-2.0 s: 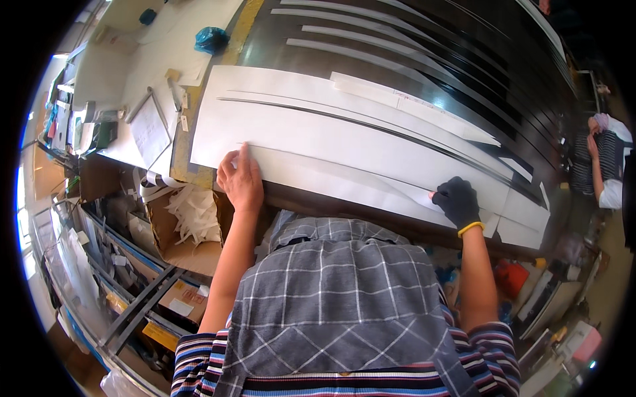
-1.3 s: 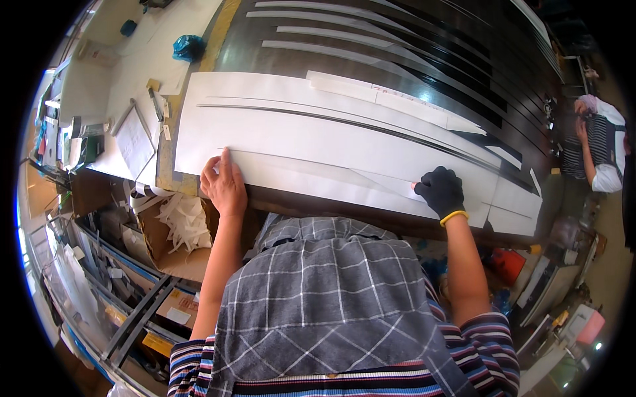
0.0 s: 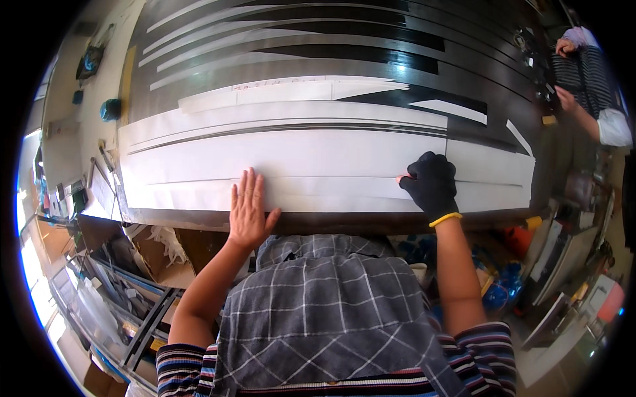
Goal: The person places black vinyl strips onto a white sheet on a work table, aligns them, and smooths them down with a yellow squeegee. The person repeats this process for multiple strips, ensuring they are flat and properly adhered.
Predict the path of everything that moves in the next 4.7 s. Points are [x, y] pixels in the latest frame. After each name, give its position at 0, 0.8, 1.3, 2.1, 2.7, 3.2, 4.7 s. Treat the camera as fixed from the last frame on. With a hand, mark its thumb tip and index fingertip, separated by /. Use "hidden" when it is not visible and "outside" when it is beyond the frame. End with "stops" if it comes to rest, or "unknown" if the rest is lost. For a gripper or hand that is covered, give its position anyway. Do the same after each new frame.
tapered black and grey vinyl strip: [303, 186] [309, 184] [295, 170] stops
white backing paper strip: [373, 187] [373, 187] [373, 187] [373, 187] [373, 187] [373, 187] [379, 205]
left hand: [277, 209]/[262, 175] [301, 212]/[295, 175] [271, 205]/[255, 169] [259, 191]/[245, 158] [355, 182]/[378, 166] [360, 191]/[380, 167] [360, 193]/[389, 165]
right hand: [399, 179]/[414, 181] [390, 180]/[403, 178] [356, 205]/[378, 170] [311, 191]/[336, 158] [409, 178]/[421, 169] [368, 188]/[383, 176] [365, 182]/[378, 176]

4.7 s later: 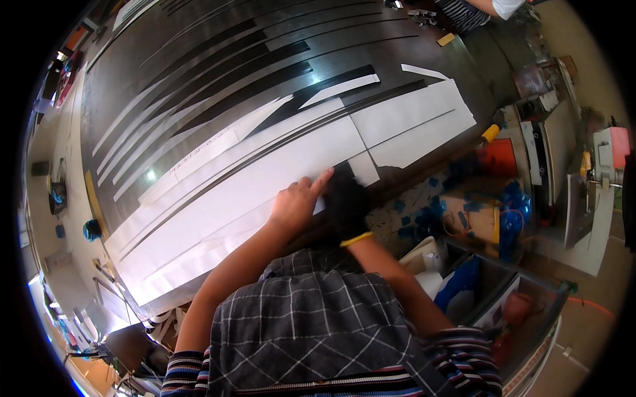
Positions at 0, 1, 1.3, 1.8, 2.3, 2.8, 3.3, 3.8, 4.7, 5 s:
tapered black and grey vinyl strip: [258, 214] [258, 214] [258, 214] [258, 214] [258, 214] [258, 214] [258, 214] [258, 214] [292, 171] [266, 185]
thin black strip: [353, 157] [353, 157] [353, 157] [353, 157] [353, 157] [353, 157] [353, 157] [353, 157] [355, 139] [333, 156]
white backing paper strip: [320, 204] [160, 362] [198, 334] hidden hidden hidden hidden hidden hidden hidden
yellow-handled smoothing tool: [489, 134] [492, 134] [484, 164] [272, 259] [204, 286] [201, 285] [442, 159] hidden hidden hidden
left hand: [319, 208]/[329, 170] [172, 365]/[170, 367] [203, 339]/[202, 341] [193, 339]/[189, 340] [220, 319]/[215, 319] [230, 311]/[230, 311] [247, 274]/[244, 272] [268, 272]/[264, 271] [337, 240]/[332, 243] [337, 246]/[332, 247]
right hand: [322, 196]/[329, 185] [482, 112]/[492, 111] [471, 127]/[481, 124] [294, 268]/[303, 255] [242, 278]/[247, 261] [232, 275]/[237, 254] [427, 173]/[430, 171] [477, 121]/[486, 116] [445, 100]/[446, 96] [431, 106]/[433, 102]

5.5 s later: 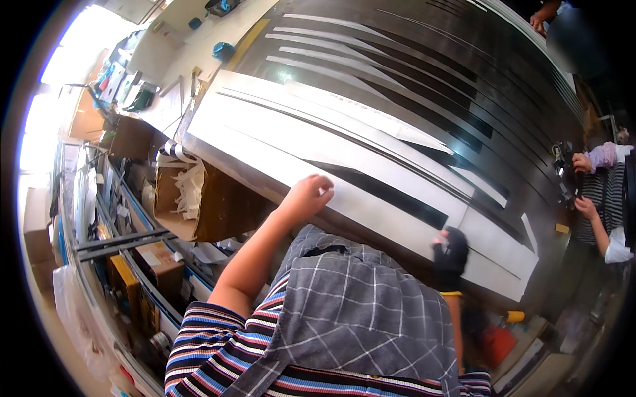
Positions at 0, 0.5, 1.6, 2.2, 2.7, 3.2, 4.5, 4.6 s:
thin black strip: [388, 202] [391, 201] [372, 190] stops
left hand: [333, 195]/[331, 191] [287, 148]/[281, 147] [271, 163]/[275, 145] [273, 161]/[277, 144] [270, 162]/[274, 146] [255, 158]/[261, 144] [280, 164]/[286, 145] [277, 166]/[283, 142]
right hand: [437, 242]/[445, 235] [350, 190]/[361, 186] [372, 211]/[381, 200] [369, 208]/[382, 195] [399, 220]/[408, 207] [426, 233]/[430, 222] [295, 167]/[299, 153] [285, 158]/[290, 149]

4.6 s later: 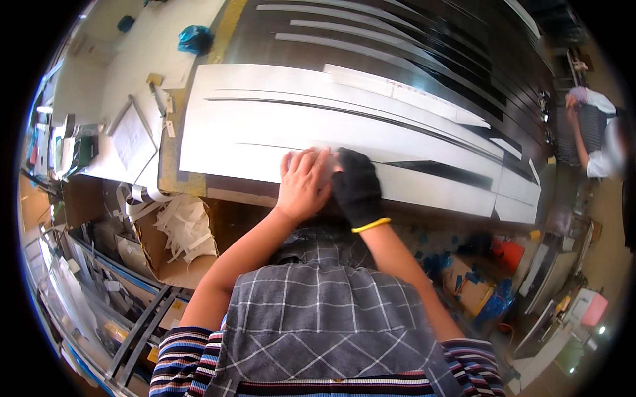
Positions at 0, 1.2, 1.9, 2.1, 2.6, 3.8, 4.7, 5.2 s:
left hand: [324, 180]/[325, 151] [399, 206]/[407, 170] [321, 180]/[323, 151] [322, 178]/[322, 150] unknown
right hand: [336, 169]/[338, 157] [225, 151]/[224, 145] [396, 181]/[401, 165] [343, 173]/[345, 156] [352, 173]/[354, 162] [232, 153]/[233, 146] [468, 198]/[472, 191] [480, 197]/[482, 190]

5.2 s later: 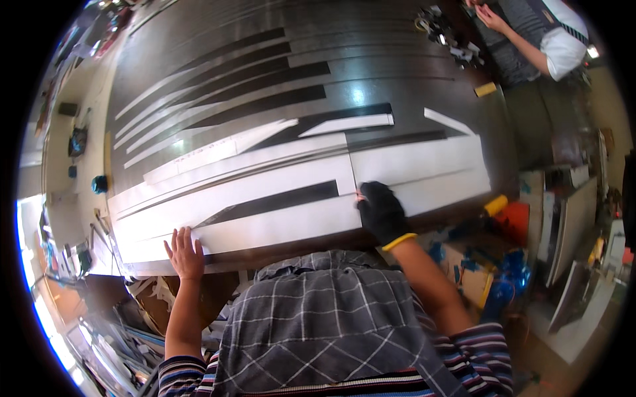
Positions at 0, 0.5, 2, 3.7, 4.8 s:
tapered black and grey vinyl strip: [237, 210] [234, 213] [244, 145] [238, 142] [236, 134]
thin black strip: [293, 205] [296, 205] [298, 128] [290, 131] [287, 128]
left hand: [195, 242]/[186, 228] [220, 242]/[203, 239] [243, 162]/[235, 149] [240, 170]/[238, 151] [241, 169]/[238, 139]
right hand: [360, 201]/[361, 190] [417, 182]/[418, 175] [416, 97]/[419, 97] [380, 136]/[385, 116] [377, 136]/[377, 118]

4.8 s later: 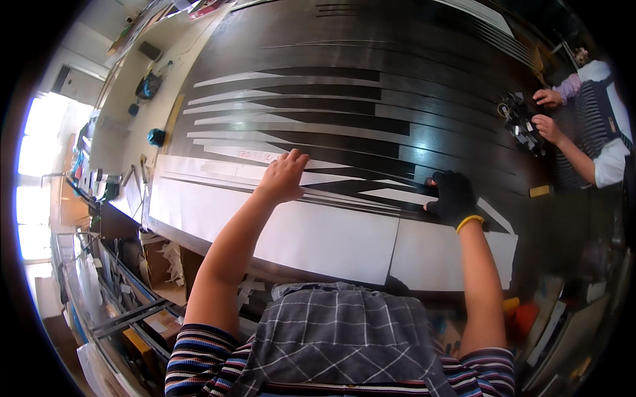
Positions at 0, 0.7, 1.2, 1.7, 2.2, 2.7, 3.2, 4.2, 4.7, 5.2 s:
thin black strip: [353, 168] [368, 169] stops
thin black strip: [313, 196] [313, 196] [313, 196] [313, 196] [313, 196] [317, 192] [308, 235] [336, 240] stops
left hand: [298, 187]/[305, 159] [298, 186]/[308, 158] [297, 185]/[304, 168] [293, 181]/[302, 166] [288, 202]/[288, 186] [284, 239]/[281, 231] [283, 239]/[279, 234] [242, 243]/[228, 235] [242, 234]/[231, 227] [244, 229]/[234, 227]
right hand: [428, 205]/[434, 188] [429, 203]/[431, 188] [431, 205]/[432, 190] [433, 197]/[433, 186] [451, 214]/[454, 214] [470, 211]/[471, 213] [458, 244]/[466, 245] [426, 280]/[442, 282] stops

